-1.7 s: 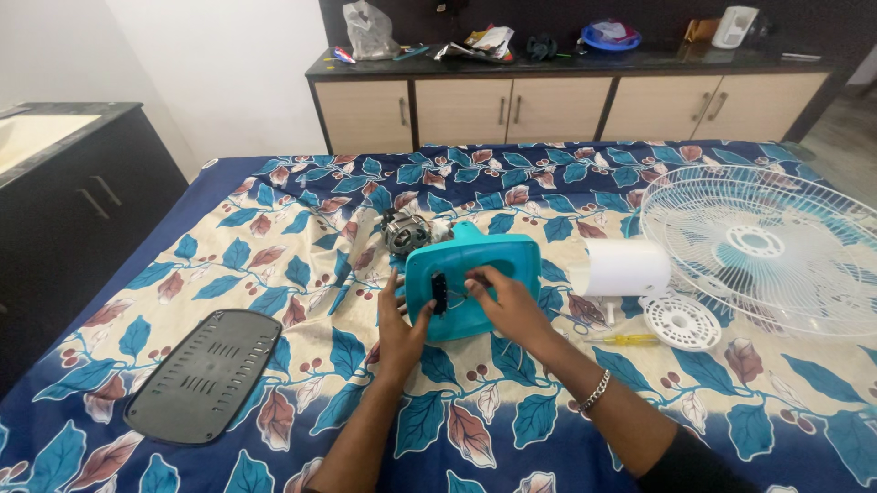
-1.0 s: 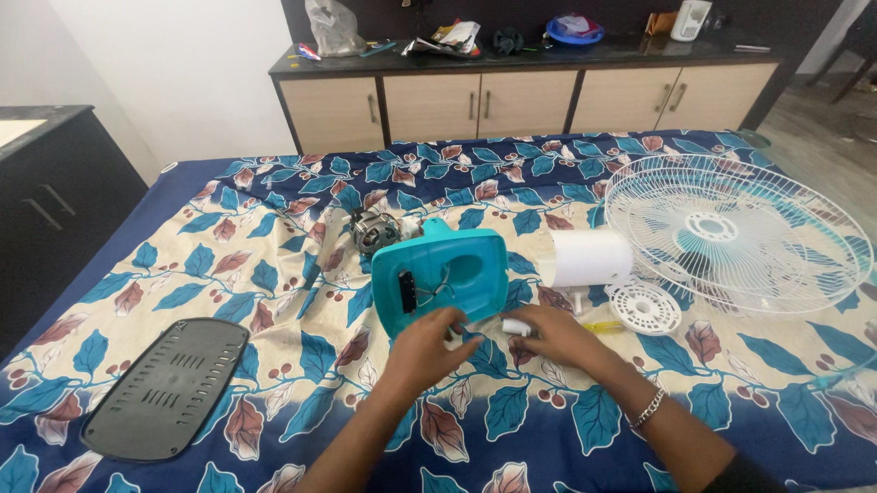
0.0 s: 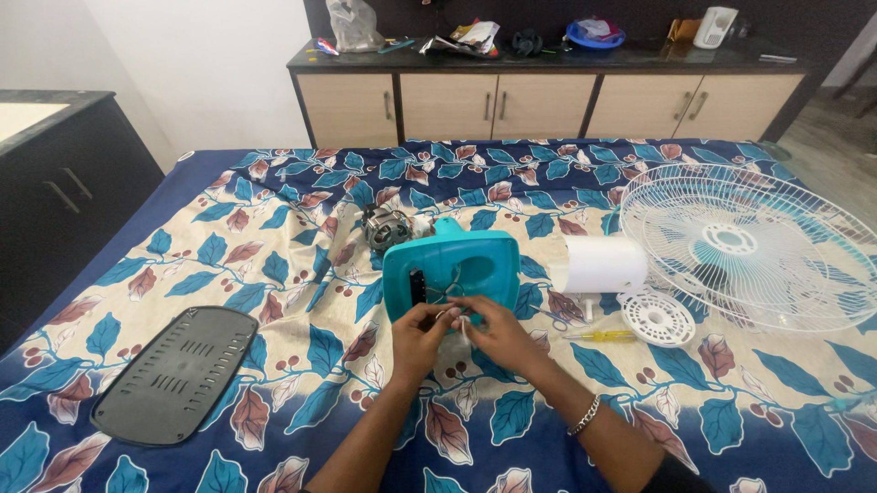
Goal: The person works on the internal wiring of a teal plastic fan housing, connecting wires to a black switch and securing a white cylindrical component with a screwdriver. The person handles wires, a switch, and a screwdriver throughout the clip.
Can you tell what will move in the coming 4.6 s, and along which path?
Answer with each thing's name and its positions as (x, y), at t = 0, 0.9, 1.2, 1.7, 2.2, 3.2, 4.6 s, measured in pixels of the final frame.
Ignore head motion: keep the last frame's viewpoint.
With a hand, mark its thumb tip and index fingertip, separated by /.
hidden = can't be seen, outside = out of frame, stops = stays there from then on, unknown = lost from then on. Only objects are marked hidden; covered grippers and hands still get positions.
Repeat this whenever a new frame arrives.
white cylindrical capacitor with wire leads: (466, 330) (478, 352) (484, 352) (484, 356) (484, 360) (499, 356) (506, 366)
left hand: (449, 316)/(451, 309) (454, 317)/(461, 311) (456, 321)/(458, 314) (458, 322)/(462, 312) (462, 330)/(465, 325) (459, 323)/(460, 316) (455, 337)/(458, 330)
right hand: (455, 326)/(453, 304) (469, 327)/(467, 321) (469, 327)/(467, 317) (470, 328)/(467, 319) (471, 320)/(462, 337) (469, 320)/(461, 326) (468, 329)/(477, 334)

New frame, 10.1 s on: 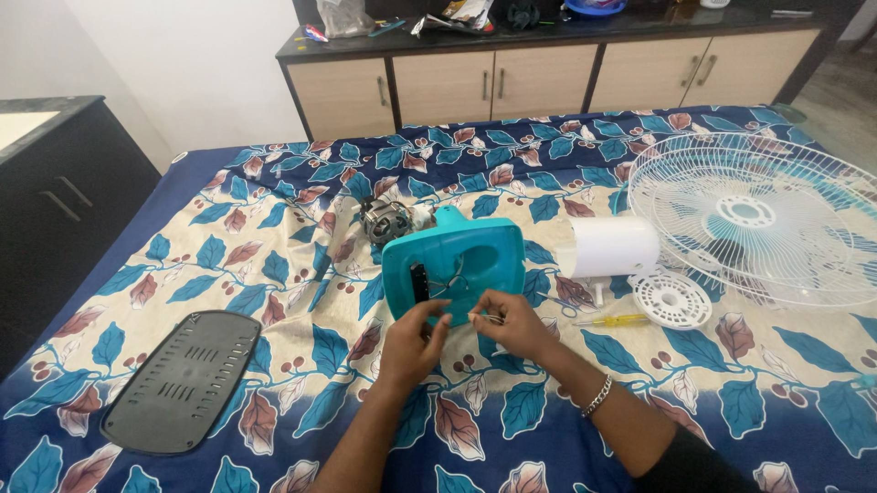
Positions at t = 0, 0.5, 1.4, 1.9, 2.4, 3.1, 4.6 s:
left hand: (446, 320)/(445, 307) (457, 330)/(460, 324) (458, 302)/(456, 280) (463, 294)/(462, 287) (446, 308)/(445, 300) (417, 304)/(413, 300) (419, 303)/(410, 296)
right hand: (472, 323)/(477, 321) (471, 326)/(474, 329) (505, 275)/(509, 278) (480, 294)/(483, 282) (463, 299)/(476, 303) (466, 300)/(471, 306) (440, 292)/(447, 286)

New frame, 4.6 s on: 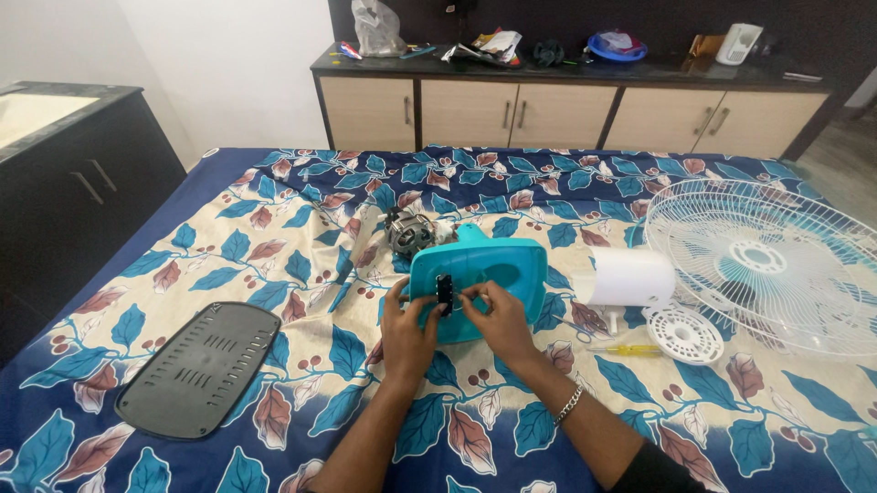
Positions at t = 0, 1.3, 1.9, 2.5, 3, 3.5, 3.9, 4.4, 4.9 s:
white cylindrical capacitor with wire leads: hidden hidden hidden (483, 331) (501, 329) (519, 326) hidden hidden hidden
left hand: (442, 310)/(434, 302) (443, 309)/(436, 301) (443, 309)/(437, 301) (443, 304)/(435, 297) (443, 304)/(434, 298) (434, 304)/(416, 292) (485, 305)/(482, 281) (465, 298)/(469, 294) (457, 302)/(457, 294)
right hand: (463, 301)/(470, 296) (455, 293)/(464, 296) (456, 289)/(476, 290) (457, 287)/(475, 289) (454, 287)/(465, 287) (539, 267)/(524, 282) (508, 288)/(502, 289) (483, 298)/(476, 291) (469, 301)/(462, 290)

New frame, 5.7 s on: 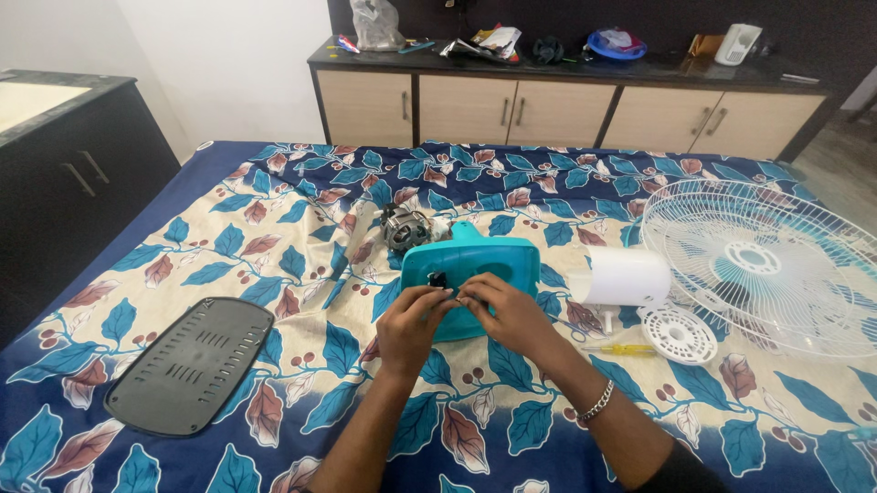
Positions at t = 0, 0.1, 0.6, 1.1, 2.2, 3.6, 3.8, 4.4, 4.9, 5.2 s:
left hand: (450, 303)/(445, 294) (453, 304)/(450, 296) (444, 306)/(453, 301) (453, 309)/(459, 300) (461, 309)/(458, 305) (466, 309)/(465, 316) (461, 312)/(458, 308) stops
right hand: (464, 302)/(461, 293) (465, 303)/(463, 293) (468, 303)/(463, 300) (470, 306)/(469, 302) (474, 310)/(476, 301) (476, 311)/(476, 301) (477, 307)/(478, 298) (473, 307)/(474, 306) (474, 306)/(473, 296) (476, 299)/(476, 290)

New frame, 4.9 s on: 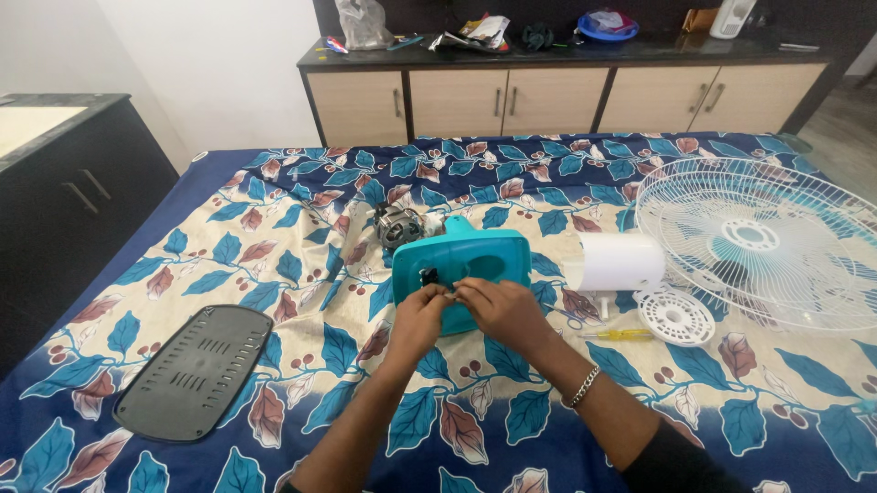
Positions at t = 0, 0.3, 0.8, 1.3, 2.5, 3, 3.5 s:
left hand: (446, 294)/(450, 295) (450, 301)/(449, 299) (438, 298)/(449, 289) (453, 300)/(452, 305) (464, 292)/(462, 285) (454, 291)/(457, 279) (446, 291)/(453, 285)

